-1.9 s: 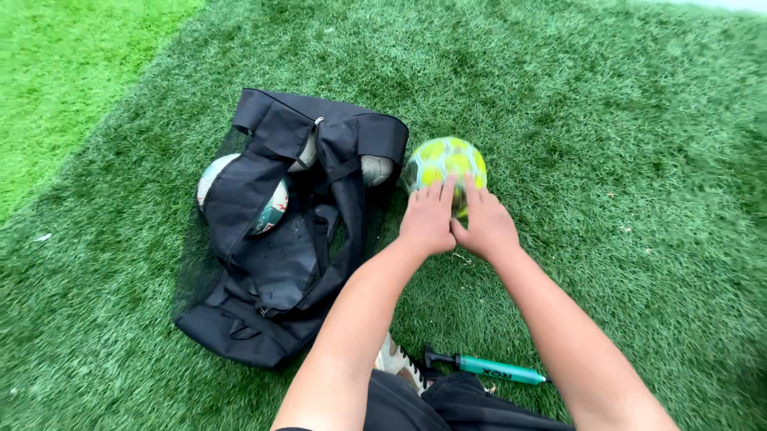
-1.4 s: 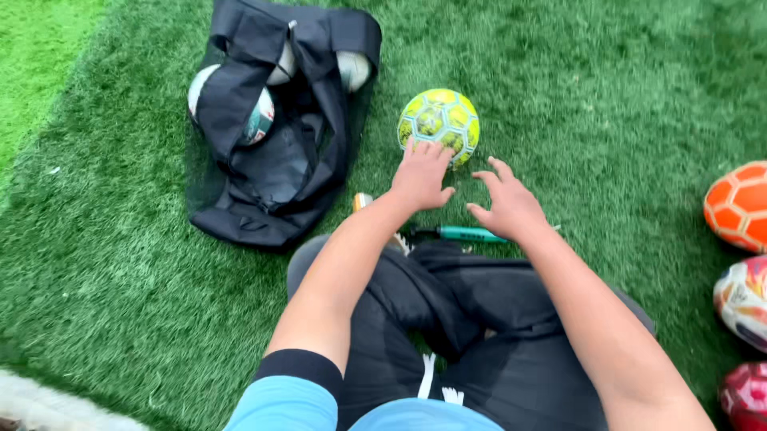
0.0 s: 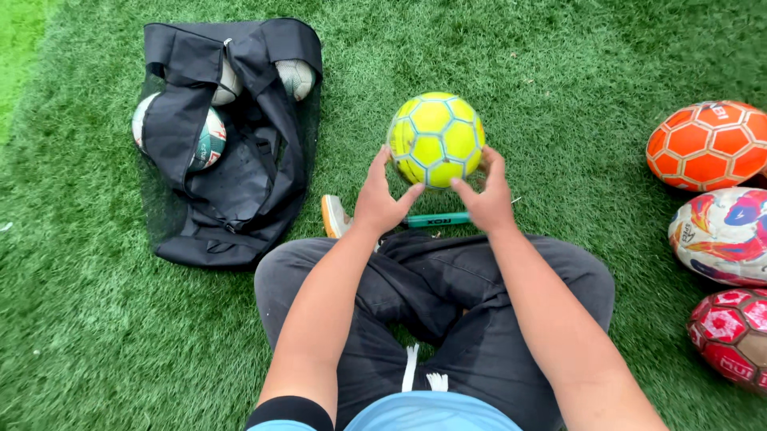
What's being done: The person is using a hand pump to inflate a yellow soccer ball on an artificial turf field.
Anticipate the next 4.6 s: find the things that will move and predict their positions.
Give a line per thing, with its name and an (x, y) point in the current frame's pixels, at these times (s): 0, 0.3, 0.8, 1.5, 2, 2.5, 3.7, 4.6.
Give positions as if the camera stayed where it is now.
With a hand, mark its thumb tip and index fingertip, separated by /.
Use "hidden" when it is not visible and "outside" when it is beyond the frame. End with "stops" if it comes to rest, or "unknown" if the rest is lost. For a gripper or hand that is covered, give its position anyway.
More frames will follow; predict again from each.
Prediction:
yellow soccer ball: (436, 139) (434, 168) (421, 176) (421, 160) (419, 161) (409, 165) stops
teal hand pump with black handle and hose: (437, 219) (437, 219) (437, 219) (437, 219) (443, 220) (450, 201) (431, 201) (443, 212)
left hand: (423, 188)/(383, 152) (448, 204)/(416, 166) (426, 190)/(381, 156) (417, 166)/(386, 148) (419, 196)/(394, 149) (412, 177)/(377, 156) (408, 174)/(380, 151) (414, 180)/(386, 148)
right hand: (447, 182)/(483, 152) (464, 171)/(485, 158) (433, 185)/(465, 161) (460, 166)/(474, 164) (464, 212)/(483, 212) (478, 170)/(487, 168) (453, 189)/(465, 176) (440, 172)/(444, 161)

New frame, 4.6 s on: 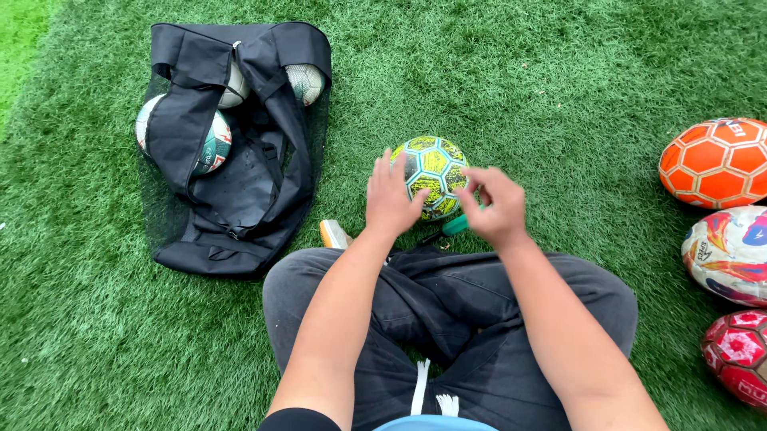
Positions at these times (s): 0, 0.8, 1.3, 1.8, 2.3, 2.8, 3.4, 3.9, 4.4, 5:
yellow soccer ball: (429, 177) (424, 172) (424, 172) (432, 174) (437, 185) (437, 186) (434, 188) (424, 183) (428, 186) (431, 200)
teal hand pump with black handle and hose: (458, 224) (472, 190) (488, 233) (528, 214) (532, 215) (533, 221) (531, 221) (527, 222) (528, 223) (481, 180)
left hand: (429, 190)/(399, 157) (464, 213)/(454, 211) (449, 202)/(472, 179) (417, 180)/(382, 170) (405, 177)/(396, 184) (406, 173)/(396, 175) (438, 195)/(398, 155) (406, 167)/(386, 165) (427, 181)/(389, 162) (419, 170)/(395, 184)
right hand: (457, 184)/(462, 172) (460, 191)/(497, 146) (489, 160)/(475, 155) (473, 169)/(470, 182) (477, 169)/(476, 174) (477, 173)/(475, 177) (474, 173)/(472, 177) (471, 175)/(462, 172) (473, 176)/(463, 173) (465, 183)/(468, 196)

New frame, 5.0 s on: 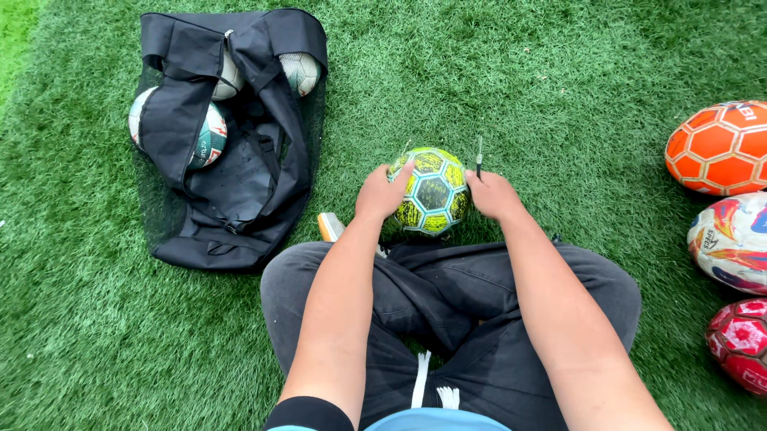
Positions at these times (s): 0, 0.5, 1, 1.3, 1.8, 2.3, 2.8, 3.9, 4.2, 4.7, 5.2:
yellow soccer ball: (429, 190) (426, 170) (427, 177) (431, 165) (426, 171) (435, 175) (445, 178) (427, 164) (438, 168) (421, 172) (432, 184)
teal hand pump with black handle and hose: (479, 169) (482, 166) (490, 162) (495, 159) (495, 159) (488, 163) (504, 159) (483, 164) (517, 152) (498, 161) (497, 160)
left hand: (416, 160)/(392, 175) (400, 159)/(381, 163) (402, 161)/(383, 159) (413, 169)/(391, 153) (410, 167)/(387, 157) (432, 182)/(392, 157) (431, 185)/(403, 160) (390, 162)/(380, 167) (416, 163)/(389, 158) (411, 160)/(369, 156) (411, 156)/(384, 154)
right hand: (464, 172)/(467, 185) (468, 168)/(466, 157) (482, 160)/(477, 154) (485, 158)/(472, 149) (483, 157)/(469, 151) (476, 163)/(473, 149) (493, 156)/(484, 157) (474, 163)/(472, 150) (506, 149)/(492, 140) (490, 155)/(479, 151) (495, 154)/(482, 152)

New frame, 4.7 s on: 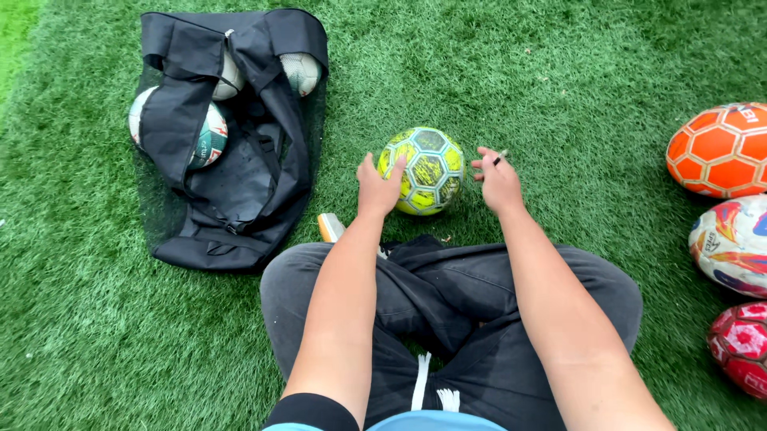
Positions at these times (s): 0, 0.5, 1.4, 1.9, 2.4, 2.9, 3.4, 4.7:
yellow soccer ball: (421, 171) (432, 184) (425, 177) stops
teal hand pump with black handle and hose: (497, 160) (497, 159) (484, 148) (463, 182) (465, 178) (468, 175) hidden (457, 186)
left hand: (411, 159)/(368, 156) (410, 156)/(383, 154) (434, 170)/(392, 136) (441, 193)/(403, 138) (441, 196)/(409, 138) unknown
right hand: (490, 154)/(479, 150) (495, 153)/(482, 151) (486, 152)/(474, 162) (450, 179)/(460, 191) (451, 175)/(460, 189) (456, 172)/(461, 187) (446, 175)/(457, 191) (448, 179)/(455, 193)

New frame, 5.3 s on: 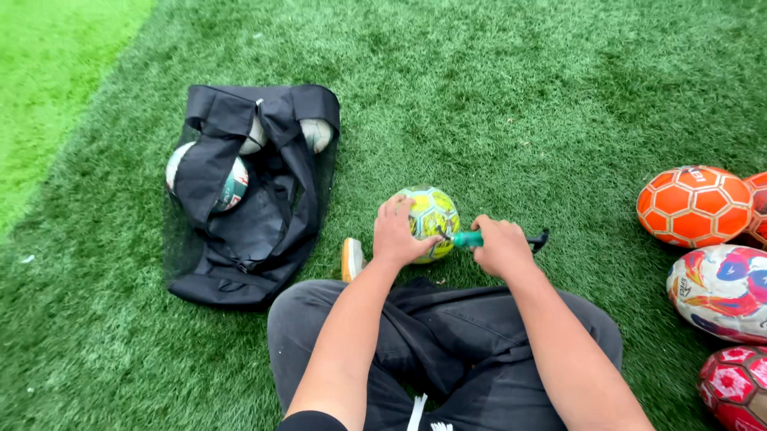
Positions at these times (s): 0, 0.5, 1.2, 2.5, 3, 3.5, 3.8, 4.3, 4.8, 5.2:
yellow soccer ball: (422, 224) (420, 228) (430, 231) (444, 205) stops
teal hand pump with black handle and hose: (482, 239) (487, 207) (474, 213) (432, 242) (434, 261) (429, 257) (433, 254) stops
left hand: (441, 243)/(414, 199) (438, 241)/(408, 199) (450, 251)/(428, 203) (400, 213)/(399, 200) (423, 249)/(422, 253) (365, 216)/(363, 226) (408, 223)/(401, 234) (414, 225)/(404, 232) (367, 201)/(367, 216) (425, 235)/(415, 233)
right hand: (474, 247)/(473, 233) (479, 228)/(458, 221) (457, 211)/(474, 213) (437, 256)/(440, 246) (424, 271)/(428, 267) (426, 263)/(431, 270) (424, 264)/(439, 269) (422, 253)/(434, 263) (424, 254)/(437, 262) (424, 253)/(441, 262)

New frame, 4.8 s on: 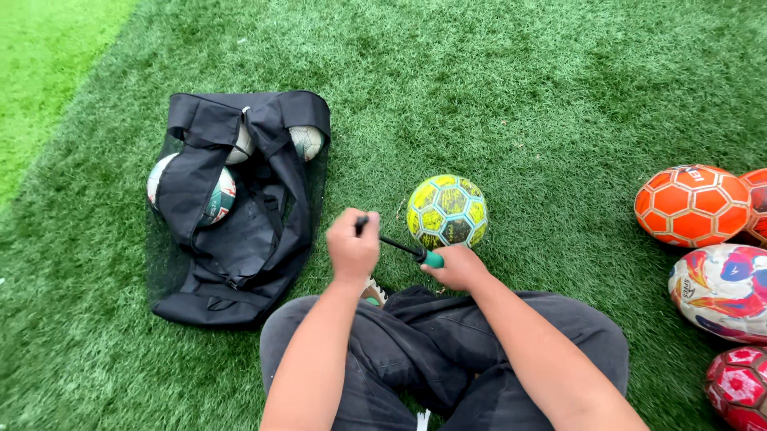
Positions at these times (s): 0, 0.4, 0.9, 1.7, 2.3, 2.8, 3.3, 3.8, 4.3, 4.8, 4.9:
left hand: (365, 211)/(365, 227) (427, 244)/(416, 243) (373, 218)/(368, 228) (419, 231)/(407, 243) (361, 216)/(350, 235) (412, 230)/(402, 249) (391, 226)/(377, 242) (393, 222)/(390, 243) (420, 235)/(403, 248) (362, 219)/(355, 236) (387, 223)/(381, 241)

